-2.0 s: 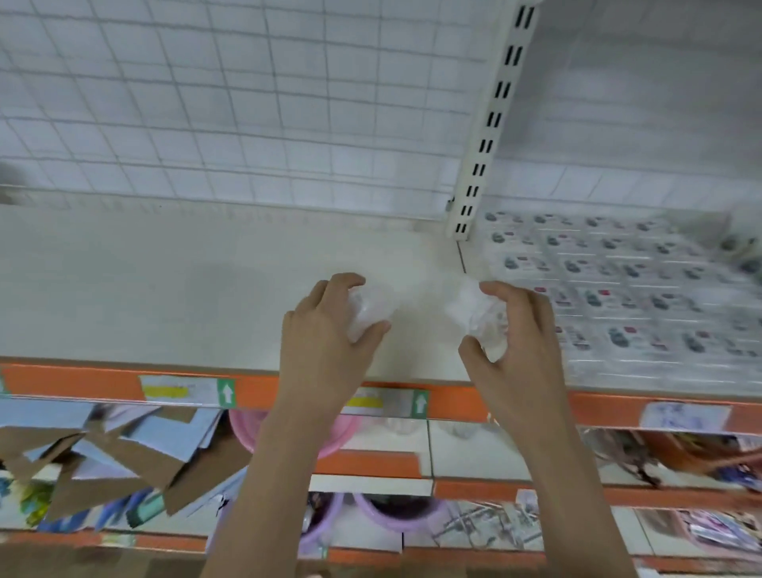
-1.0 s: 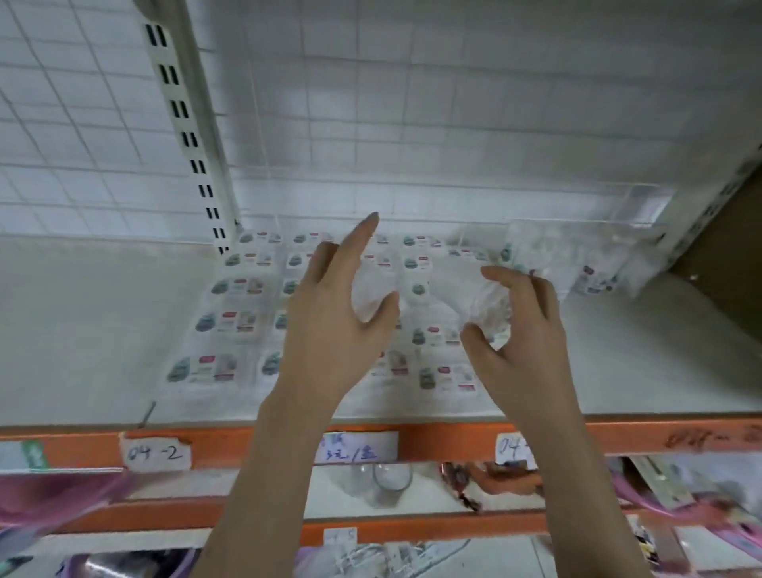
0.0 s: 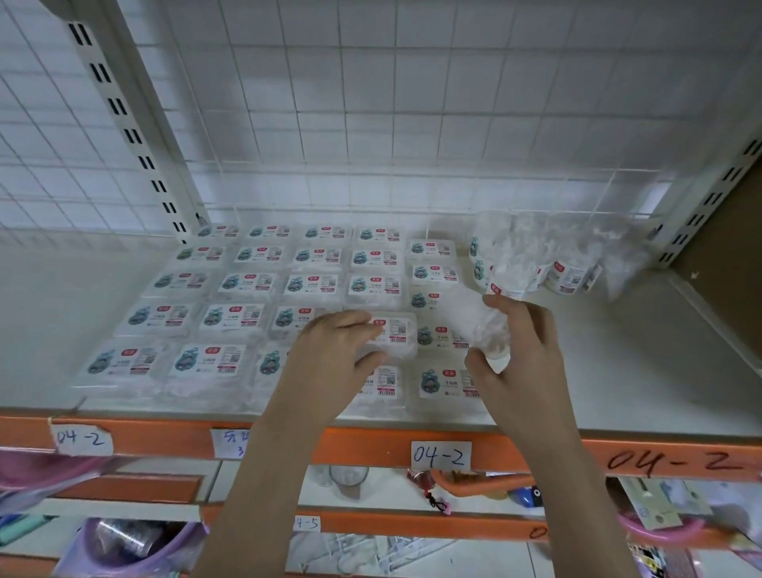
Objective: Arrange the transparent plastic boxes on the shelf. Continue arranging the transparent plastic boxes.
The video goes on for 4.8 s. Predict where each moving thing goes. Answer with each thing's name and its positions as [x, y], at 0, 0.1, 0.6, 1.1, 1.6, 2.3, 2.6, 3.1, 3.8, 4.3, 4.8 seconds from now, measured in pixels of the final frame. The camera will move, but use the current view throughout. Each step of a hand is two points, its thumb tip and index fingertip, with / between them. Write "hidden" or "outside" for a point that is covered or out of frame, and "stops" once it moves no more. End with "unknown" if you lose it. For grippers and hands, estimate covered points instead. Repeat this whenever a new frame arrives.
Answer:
clear tapered plastic box: [476, 322] [477, 322] [560, 319] [556, 280] stops
left hand: [382, 368]/[375, 347] [370, 365]/[372, 342] [426, 324]/[407, 297] [426, 324]/[411, 288] [328, 345]/[312, 305] outside outside outside outside outside outside
right hand: [470, 351]/[479, 295] [472, 352]/[482, 296] [555, 341]/[583, 289] [546, 286]/[558, 259] [419, 323]/[432, 291] outside outside outside outside outside outside

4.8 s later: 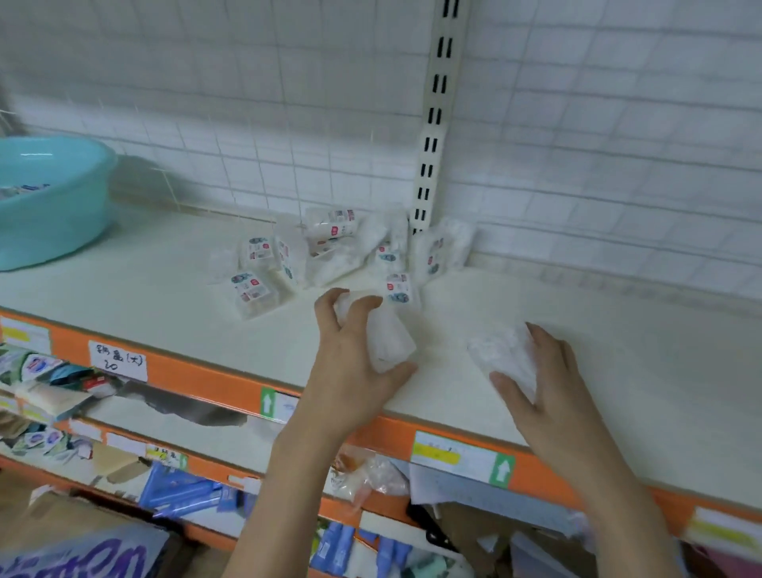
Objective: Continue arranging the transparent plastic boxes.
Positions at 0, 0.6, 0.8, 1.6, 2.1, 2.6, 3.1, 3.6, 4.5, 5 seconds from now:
clear rectangular labeled plastic box: [379, 331] [745, 448] [759, 444] outside outside outside outside outside outside outside
clear rectangular labeled plastic box: [506, 355] outside outside outside outside outside outside outside outside outside
left hand: [415, 361]/[385, 298] outside outside outside outside outside outside outside outside outside
right hand: [495, 372]/[517, 320] outside outside outside outside outside outside outside outside outside

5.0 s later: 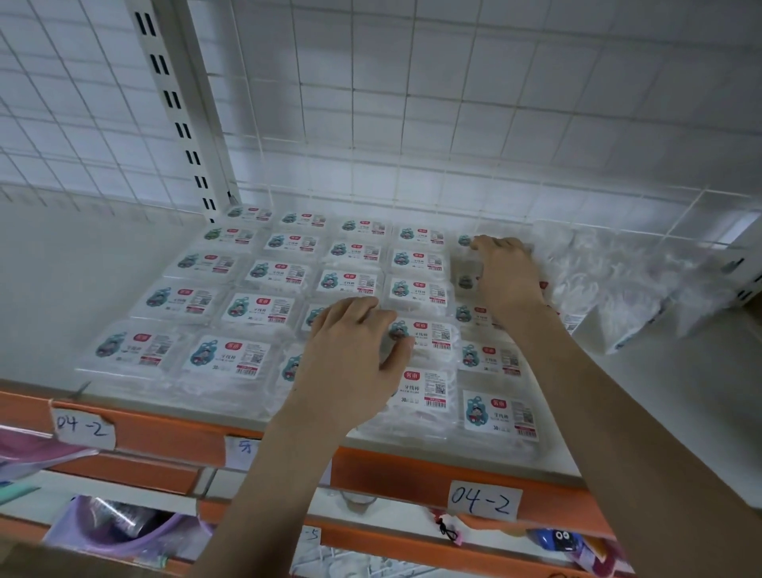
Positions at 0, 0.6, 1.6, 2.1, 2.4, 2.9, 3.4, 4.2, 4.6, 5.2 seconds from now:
left hand: [406, 338]/[390, 330] [169, 307]/[180, 287] outside outside outside outside outside outside outside outside
right hand: [500, 270]/[479, 244] [280, 285]/[294, 252] outside outside outside outside outside outside outside outside

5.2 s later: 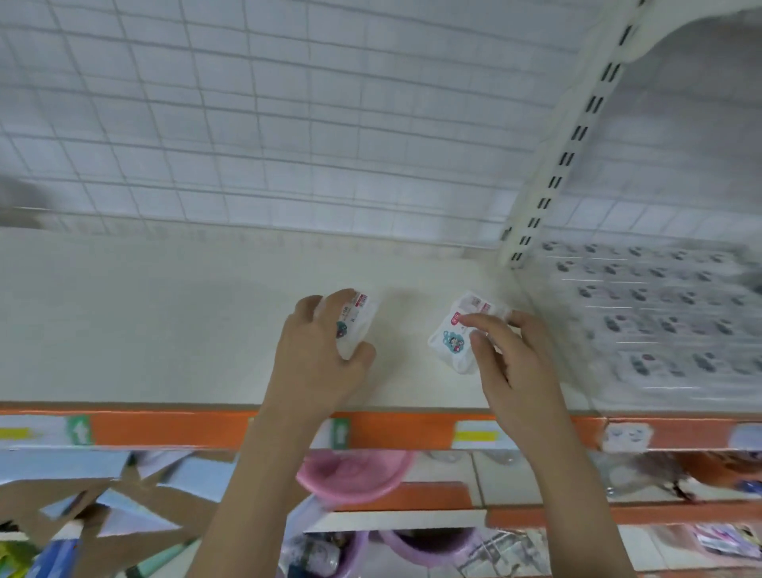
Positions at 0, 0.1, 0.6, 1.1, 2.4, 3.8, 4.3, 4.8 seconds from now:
clear rectangular labeled plastic box: [354, 322] [416, 328] [557, 325] [678, 301] outside outside stops
clear rectangular labeled plastic box: [467, 331] [523, 336] [648, 324] [746, 306] [747, 281] [760, 282] stops
left hand: [369, 344]/[359, 291] [435, 353]/[417, 303] [584, 349]/[550, 300] [690, 321]/[670, 274] outside outside outside [699, 352]/[650, 353]
right hand: [475, 334]/[454, 318] [533, 340]/[513, 325] [656, 360]/[666, 311] [756, 324]/outside [759, 307]/[754, 297] outside outside [738, 325]/[719, 300]

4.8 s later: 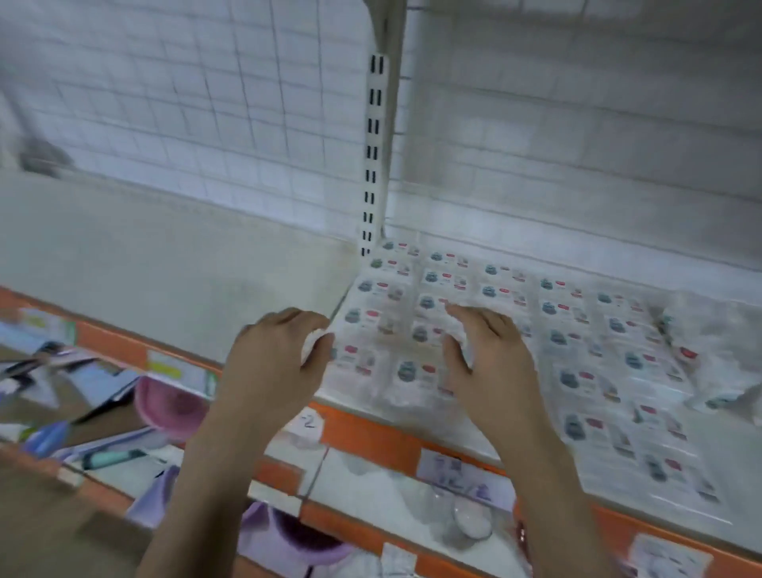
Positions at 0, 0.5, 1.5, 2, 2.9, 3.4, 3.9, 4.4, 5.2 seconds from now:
clear rectangular labeled plastic box: hidden hidden outside outside outside outside outside outside [180, 281]
clear rectangular labeled plastic box: hidden [6, 149] [6, 149] outside [4, 174] outside outside [58, 250] [272, 309]
left hand: [332, 336]/[326, 337] outside outside outside outside outside outside outside [188, 295]/[174, 238]
right hand: [452, 338]/[450, 309] outside/[7, 315] outside outside outside outside outside [3, 249]/[29, 226] [256, 325]/[252, 284]

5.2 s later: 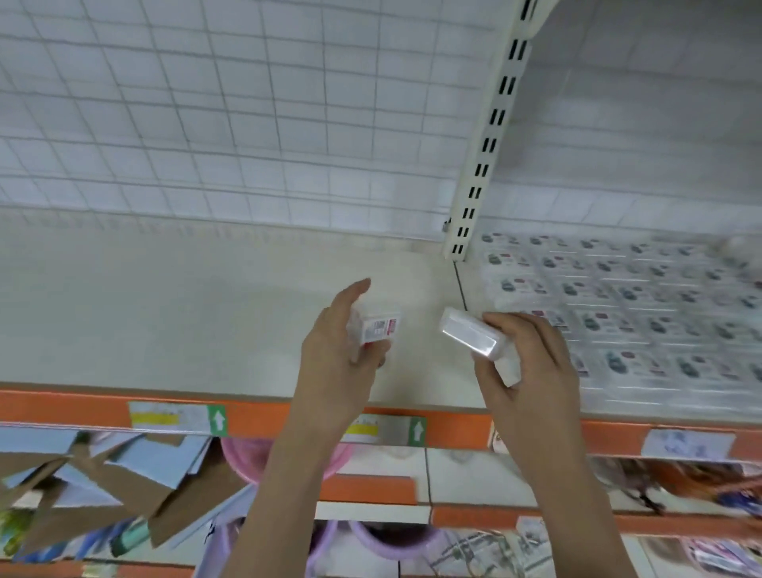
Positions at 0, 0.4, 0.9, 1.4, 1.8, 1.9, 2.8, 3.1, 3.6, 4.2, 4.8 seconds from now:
clear rectangular labeled plastic box: [375, 328] [425, 296] [630, 309] [753, 333] [753, 334] [760, 333] outside outside hidden hidden hidden
clear rectangular labeled plastic box: [475, 334] [528, 310] [752, 315] outside outside outside outside outside hidden hidden hidden
left hand: [381, 340]/[379, 282] [417, 298]/[437, 256] [668, 330]/[618, 262] outside/[728, 302] outside/[733, 322] outside/[740, 321] outside outside [333, 462]/[287, 440] outside outside
right hand: [481, 356]/[483, 315] [527, 328]/[540, 291] [747, 334]/[759, 293] outside outside outside outside outside [494, 390]/[475, 368] outside/[4, 398] outside

